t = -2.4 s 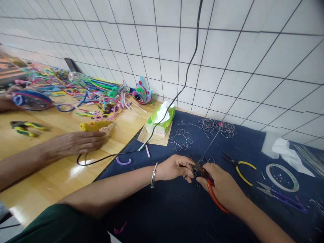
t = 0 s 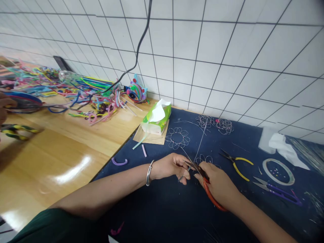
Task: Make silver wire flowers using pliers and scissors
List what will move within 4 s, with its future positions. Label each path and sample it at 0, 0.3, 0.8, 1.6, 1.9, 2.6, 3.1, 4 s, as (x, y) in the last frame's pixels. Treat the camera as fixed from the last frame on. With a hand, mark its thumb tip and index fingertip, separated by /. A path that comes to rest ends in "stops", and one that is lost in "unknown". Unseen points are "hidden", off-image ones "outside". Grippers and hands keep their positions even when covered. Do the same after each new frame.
orange-handled scissors: (205, 180) (206, 179) (270, 212) (287, 216) stops
bundle of short silver wires: (188, 169) (184, 175) (184, 179) (183, 180) (183, 180) (181, 180) (181, 179) (183, 152)
single silver wire piece: hidden (185, 141) (185, 141) (185, 141) (185, 141) (178, 138) (182, 137) hidden
left hand: (190, 175)/(195, 170) (189, 176)/(194, 171) (185, 184)/(189, 182) (185, 184)/(188, 183) (184, 185)/(189, 183) (182, 186)/(188, 184) (183, 184)/(188, 182) (184, 152)/(184, 151)
right hand: (200, 175)/(202, 176) (202, 176)/(204, 176) (266, 217)/(257, 198) (214, 174)/(215, 175) (213, 172)/(214, 175) (191, 142)/(192, 142) (195, 146)/(194, 146) (187, 156)/(186, 157)

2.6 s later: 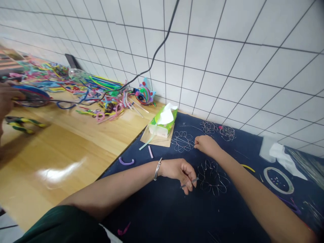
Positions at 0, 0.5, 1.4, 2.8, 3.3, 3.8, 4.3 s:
bundle of short silver wires: (190, 182) (190, 182) (190, 156) (193, 157) (192, 157) (194, 159) (192, 156)
left hand: (191, 187)/(196, 186) (192, 186)/(196, 185) (192, 155)/(191, 154) (193, 160)/(194, 158) (192, 158)/(191, 159) (193, 160)/(192, 162) (193, 160)/(195, 163)
right hand: (196, 146)/(197, 146) (200, 150)/(199, 151) (194, 159)/(193, 160) (192, 160)/(193, 163) (192, 160)/(193, 165) (199, 160)/(195, 162) (196, 156)/(193, 159)

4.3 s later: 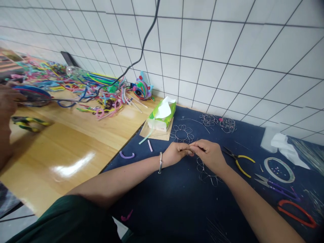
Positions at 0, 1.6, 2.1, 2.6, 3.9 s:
orange-handled scissors: (287, 209) hidden (274, 221) (215, 167) (210, 171)
bundle of short silver wires: (190, 148) (199, 148) (200, 154) (198, 153) (196, 160)
left hand: (191, 152)/(193, 154) (190, 155)/(196, 153) (196, 161)/(199, 162) (195, 158)/(200, 157) (197, 163)/(201, 165)

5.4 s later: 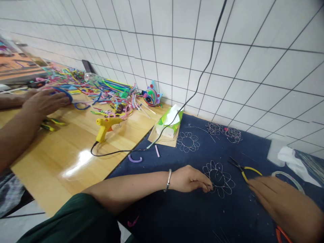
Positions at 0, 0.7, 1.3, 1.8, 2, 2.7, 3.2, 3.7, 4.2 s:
left hand: (203, 185)/(214, 190) (196, 189)/(212, 196) (196, 189)/(210, 195) (198, 189)/(211, 194) (196, 187)/(211, 193) (198, 188)/(210, 193) stops
right hand: (254, 189)/(245, 183) (174, 142)/(176, 144) (171, 140)/(173, 141) (170, 139)/(171, 141) (175, 139)/(174, 139) (172, 139)/(176, 143) (176, 142)/(177, 143) (177, 145)/(177, 142) (179, 147)/(178, 147)

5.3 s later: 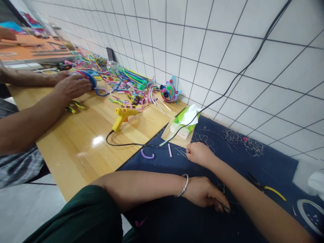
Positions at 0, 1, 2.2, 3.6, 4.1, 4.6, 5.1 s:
bundle of short silver wires: hidden hidden (219, 173) (221, 175) (220, 176) (221, 175) (224, 180)
left hand: (217, 207)/(231, 214) (216, 204)/(229, 213) (221, 173)/(222, 174) (221, 178)/(222, 177) (221, 178)/(222, 178) (222, 179)/(223, 177) (222, 180)/(225, 182)
right hand: (190, 154)/(189, 155) (179, 154)/(180, 151) (222, 181)/(219, 181) (222, 180)/(217, 178) (220, 179)/(217, 182) (219, 178)/(219, 183) (233, 170)/(228, 169)

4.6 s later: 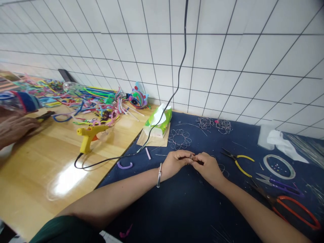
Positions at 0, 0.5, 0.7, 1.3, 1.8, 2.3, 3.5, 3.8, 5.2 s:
bundle of short silver wires: (193, 158) (194, 161) (197, 171) hidden hidden (191, 156) stops
left hand: (193, 161)/(195, 159) (192, 161)/(195, 162) (192, 171)/(200, 173) (189, 173)/(198, 174) (190, 172)/(199, 172) (190, 156)/(192, 157) (190, 158)/(192, 158) (190, 158)/(193, 158) (189, 157)/(190, 158)
right hand: (192, 161)/(194, 166) (200, 149)/(198, 150) (183, 147)/(183, 148) (160, 143)/(162, 143) (168, 142)/(168, 142) (196, 157)/(195, 157) (193, 161)/(193, 164) (192, 161)/(193, 163) (195, 159)/(195, 161)

